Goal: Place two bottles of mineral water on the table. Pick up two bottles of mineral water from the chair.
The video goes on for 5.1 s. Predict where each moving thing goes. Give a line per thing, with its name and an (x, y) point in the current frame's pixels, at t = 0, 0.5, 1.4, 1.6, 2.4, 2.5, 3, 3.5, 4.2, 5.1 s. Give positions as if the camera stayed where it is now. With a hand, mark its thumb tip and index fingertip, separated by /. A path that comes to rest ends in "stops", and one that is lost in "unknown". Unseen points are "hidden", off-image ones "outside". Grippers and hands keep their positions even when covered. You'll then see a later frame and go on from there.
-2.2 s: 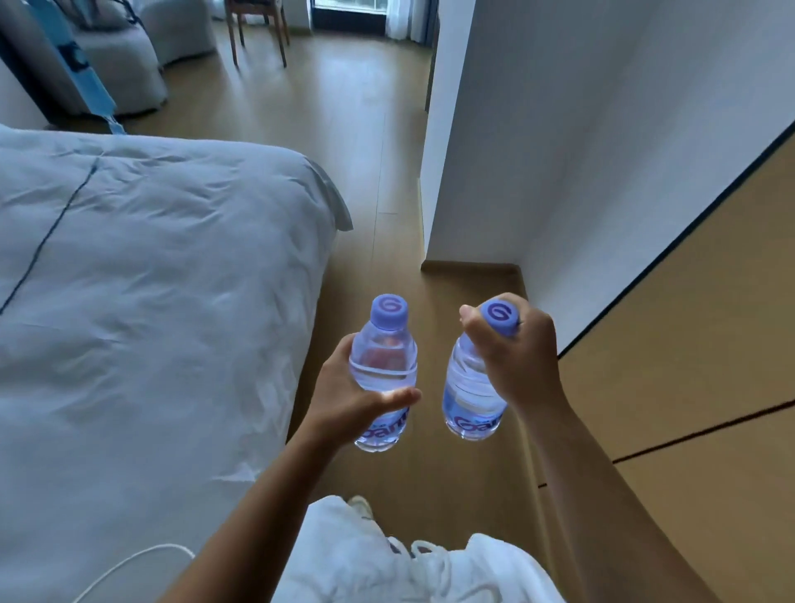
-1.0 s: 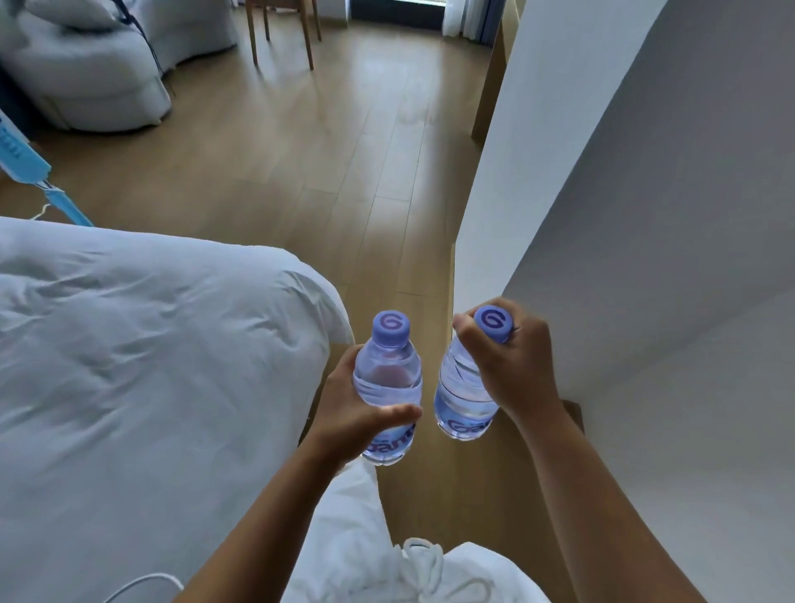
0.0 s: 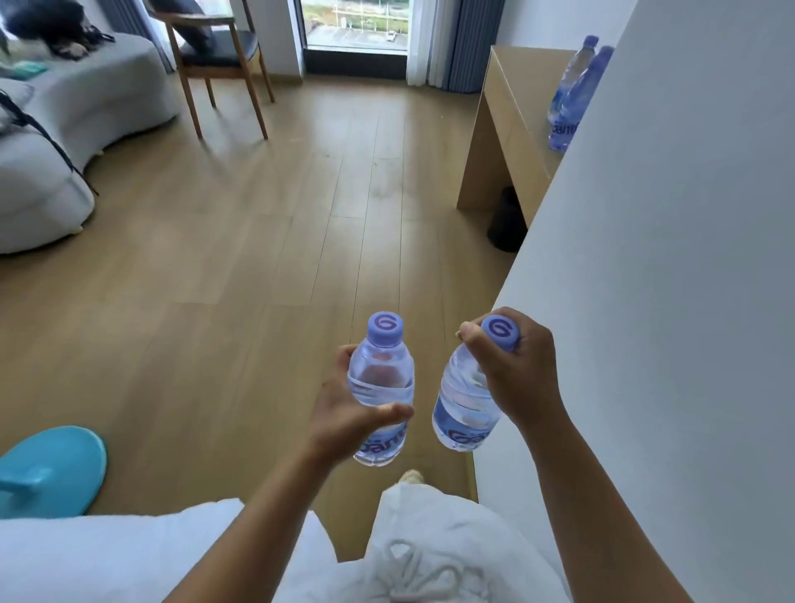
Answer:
clear water bottle with purple cap: (380, 390) (415, 212) (466, 79) (489, 61) (575, 44) (588, 49) (613, 60) (607, 3) hidden hidden
clear water bottle with purple cap: (473, 387) (476, 186) (505, 59) (529, 36) (580, 34) (586, 24) (590, 32) (587, 12) hidden hidden
left hand: (412, 411)/(379, 358) (435, 206)/(416, 198) (473, 71)/(473, 72) (495, 54)/(497, 54) (571, 39)/(584, 45) (582, 46)/(597, 50) (602, 63)/(623, 59) (614, 2)/outside (447, 123)/(462, 133) (458, 322)/(476, 360)
right hand: (462, 321)/(472, 336) (472, 143)/(476, 155) (515, 33)/(518, 53) (537, 18)/(543, 27) (596, 33)/(592, 29) (606, 25)/(602, 20) (607, 34)/(604, 30) (594, 8)/(599, 12) (411, 134)/(408, 150) (408, 313)/(399, 346)

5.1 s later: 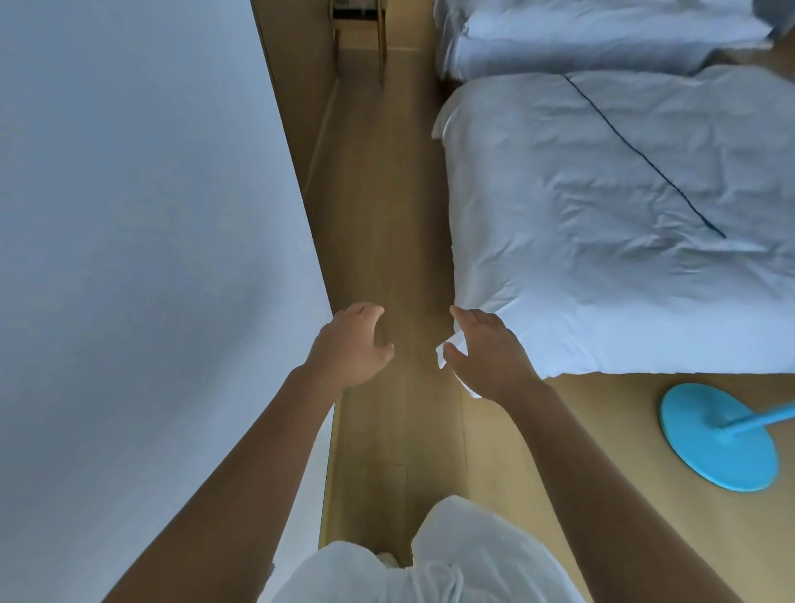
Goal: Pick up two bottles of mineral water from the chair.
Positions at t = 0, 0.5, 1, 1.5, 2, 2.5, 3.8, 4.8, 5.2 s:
left hand: (391, 339)/(380, 303) (415, 192)/(405, 176) (404, 118)/(395, 111) (382, 55)/(377, 50) (392, 23)/(387, 20) (387, 2)/outside outside outside outside
right hand: (446, 337)/(451, 303) (453, 188)/(455, 174) (434, 119)/(435, 109) (407, 58)/(408, 52) (420, 25)/(420, 24) (408, 3)/outside outside outside outside

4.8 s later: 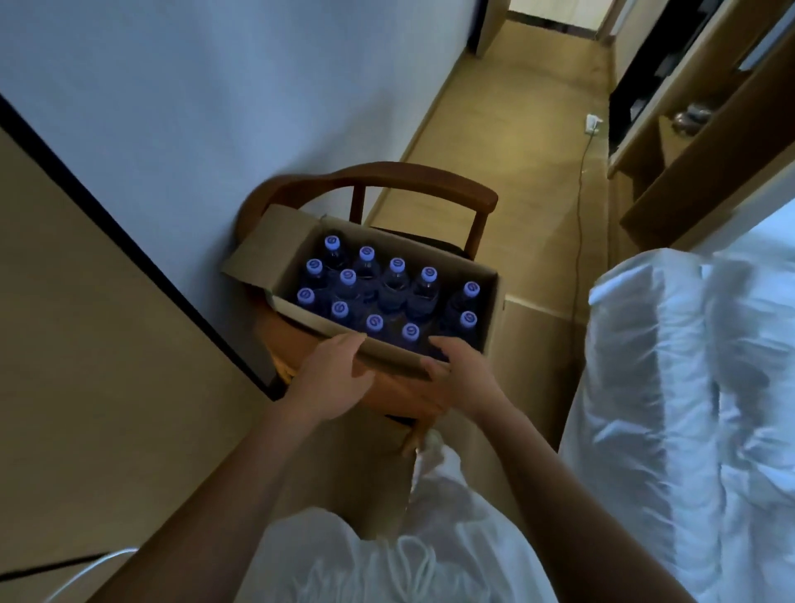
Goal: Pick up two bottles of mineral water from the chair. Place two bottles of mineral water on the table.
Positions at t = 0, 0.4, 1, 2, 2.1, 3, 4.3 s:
clear water bottle with purple cap: (409, 341) (409, 341) (413, 336) (343, 324) (326, 338) (317, 345) hidden
clear water bottle with purple cap: (374, 331) (374, 331) (374, 331) (374, 331) (374, 331) (373, 275) hidden
left hand: (375, 366)/(360, 326) (388, 323)/(366, 302) (377, 343)/(352, 325) (370, 314)/(340, 319) (354, 327)/(320, 331) (347, 333)/(313, 338) unknown
right hand: (422, 355)/(428, 333) (410, 322)/(411, 313) (404, 327)/(411, 322) (366, 285)/(362, 288) (360, 304)/(359, 302) (360, 253)/(366, 250) unknown

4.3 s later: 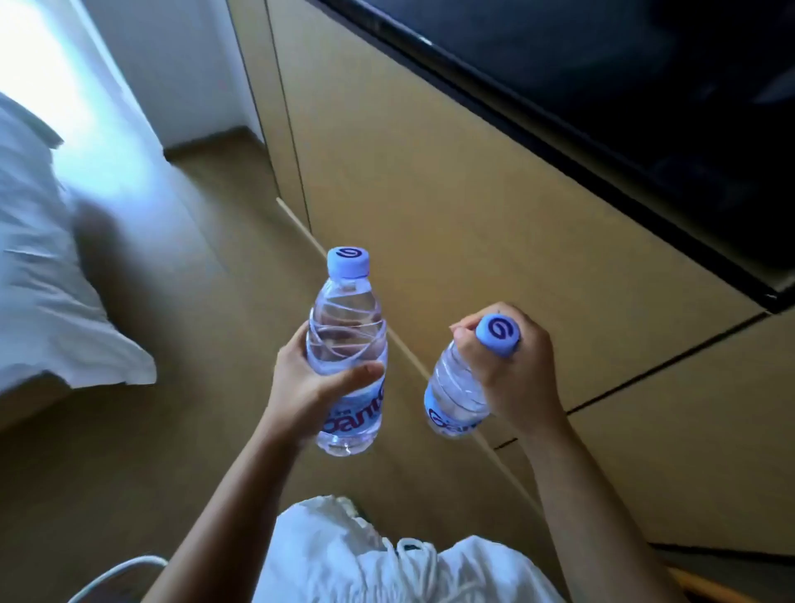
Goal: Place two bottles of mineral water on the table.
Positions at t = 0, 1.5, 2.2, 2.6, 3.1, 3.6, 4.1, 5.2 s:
clear water bottle with purple cap: (348, 353) (65, 15) outside outside outside outside outside outside
clear water bottle with purple cap: (466, 379) (163, 34) outside outside outside outside outside outside
left hand: (377, 375)/(360, 334) (81, 9)/(73, 13) outside outside outside outside outside outside
right hand: (461, 334)/(463, 342) outside outside outside outside outside outside outside

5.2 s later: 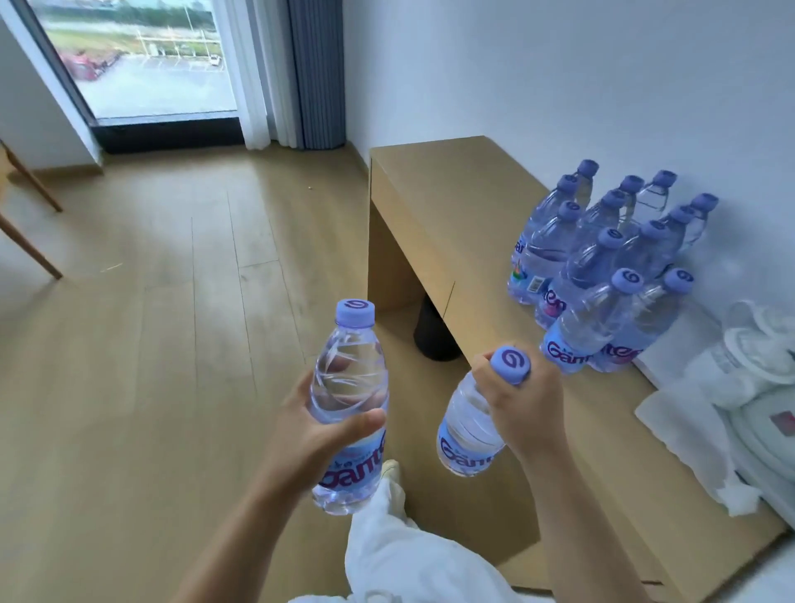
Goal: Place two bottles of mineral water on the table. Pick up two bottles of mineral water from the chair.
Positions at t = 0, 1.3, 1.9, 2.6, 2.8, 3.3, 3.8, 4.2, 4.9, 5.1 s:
clear water bottle with purple cap: (349, 408) (546, 172) (561, 182) hidden hidden hidden hidden hidden hidden hidden
clear water bottle with purple cap: (479, 415) (501, 249) (497, 246) (497, 246) (497, 246) hidden hidden hidden hidden hidden
left hand: (379, 421)/(364, 367) (554, 181)/(553, 164) (555, 190)/(561, 176) (527, 282)/(571, 279) (474, 439)/(544, 472) outside unknown
right hand: (475, 355)/(488, 372) (524, 148)/(527, 168) (532, 149)/(531, 161) (514, 312)/(548, 331) (450, 479)/(490, 522) outside unknown

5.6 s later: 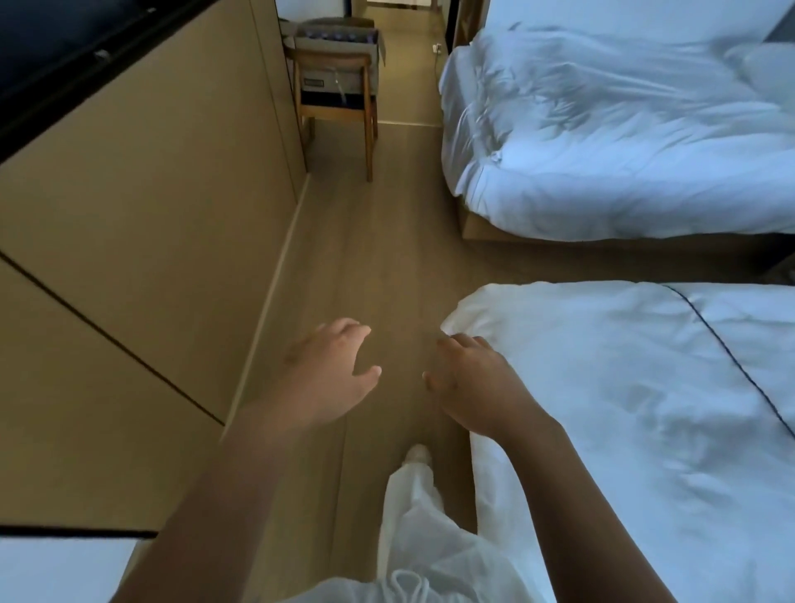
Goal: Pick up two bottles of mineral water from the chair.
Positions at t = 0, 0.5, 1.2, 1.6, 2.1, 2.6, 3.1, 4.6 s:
clear water bottle with purple cap: hidden hidden hidden hidden (366, 43) (366, 43) (364, 42) outside
left hand: (382, 356)/(370, 315) (413, 170)/(401, 153) (376, 69)/(371, 62) (372, 46)/(367, 42) (372, 11)/(366, 9) outside (350, 2)/(346, 4) outside
right hand: (424, 367)/(427, 340) (441, 188)/(440, 173) (398, 80)/(400, 75) (393, 58)/(396, 53) (387, 15)/(386, 11) (370, 1)/(369, 4) (359, 31)/(359, 34) outside

